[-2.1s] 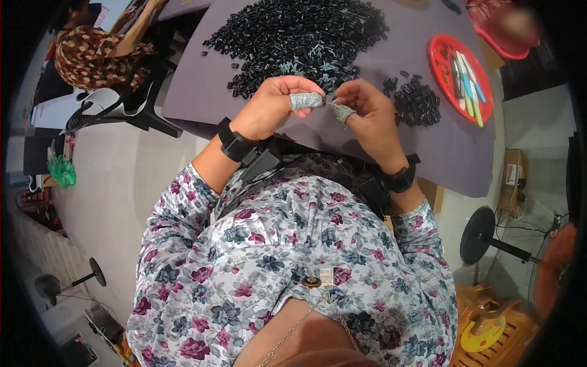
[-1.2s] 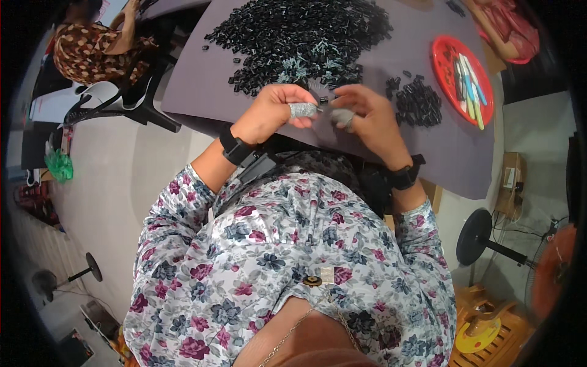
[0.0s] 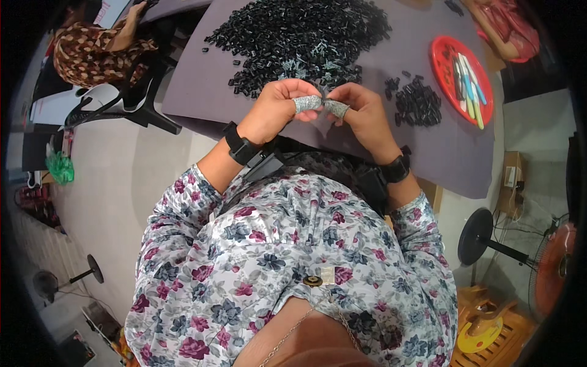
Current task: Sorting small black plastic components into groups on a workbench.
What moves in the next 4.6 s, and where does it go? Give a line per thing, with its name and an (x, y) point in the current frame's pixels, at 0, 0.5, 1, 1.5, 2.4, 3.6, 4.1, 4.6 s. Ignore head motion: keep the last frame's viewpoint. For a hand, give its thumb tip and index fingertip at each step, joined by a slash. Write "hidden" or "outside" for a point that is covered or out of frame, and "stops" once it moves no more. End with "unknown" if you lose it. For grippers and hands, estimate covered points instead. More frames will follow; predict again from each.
left hand: (312, 100)/(318, 96) (311, 108)/(322, 103) (312, 117)/(324, 99) (317, 140)/(337, 118) (320, 91)/(325, 88) (299, 105)/(317, 97) (290, 102)/(304, 93) (292, 104)/(306, 95)
right hand: (331, 103)/(328, 97) (330, 115)/(329, 105) (328, 130)/(322, 112) (327, 149)/(330, 138) (365, 90)/(361, 74) (343, 92)/(338, 81) (352, 96)/(345, 86) (348, 99)/(339, 89)

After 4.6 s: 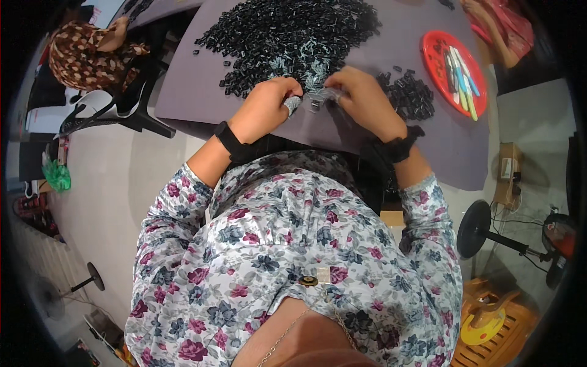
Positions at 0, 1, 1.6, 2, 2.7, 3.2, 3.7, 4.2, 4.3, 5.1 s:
left hand: (284, 102)/(298, 93) (282, 99)/(290, 91) (274, 100)/(280, 94) (268, 101)/(277, 93) (276, 79)/(283, 70) (291, 106)/(297, 103) (274, 96)/(279, 90) (251, 105)/(259, 99) (252, 103)/(257, 98) (259, 92)/(267, 88)
right hand: (340, 95)/(331, 86) (342, 79)/(335, 72) (319, 85)/(312, 82) (312, 98)/(301, 93) (320, 68)/(313, 54) (315, 80)/(298, 74) (318, 88)/(307, 80) (303, 79)/(291, 74) (300, 81)/(289, 76) (294, 83)/(293, 81)

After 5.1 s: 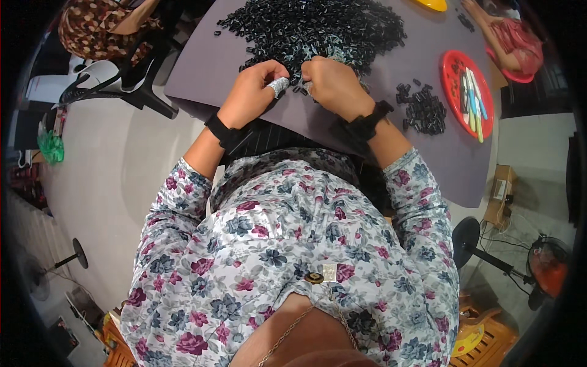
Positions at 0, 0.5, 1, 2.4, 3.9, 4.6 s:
small black plastic component: hidden (305, 90) (324, 91) (321, 102) (306, 92) (318, 95)
left hand: (276, 84)/(284, 80) (291, 92)/(299, 85) (313, 90)/(319, 86) (308, 109)/(319, 104) (297, 89)/(301, 86) (309, 94)/(315, 91)
right hand: (311, 79)/(310, 77) (337, 93)/(333, 83) (333, 98)/(327, 89) (334, 110)/(326, 95) (332, 84)/(322, 73) (328, 96)/(322, 89)

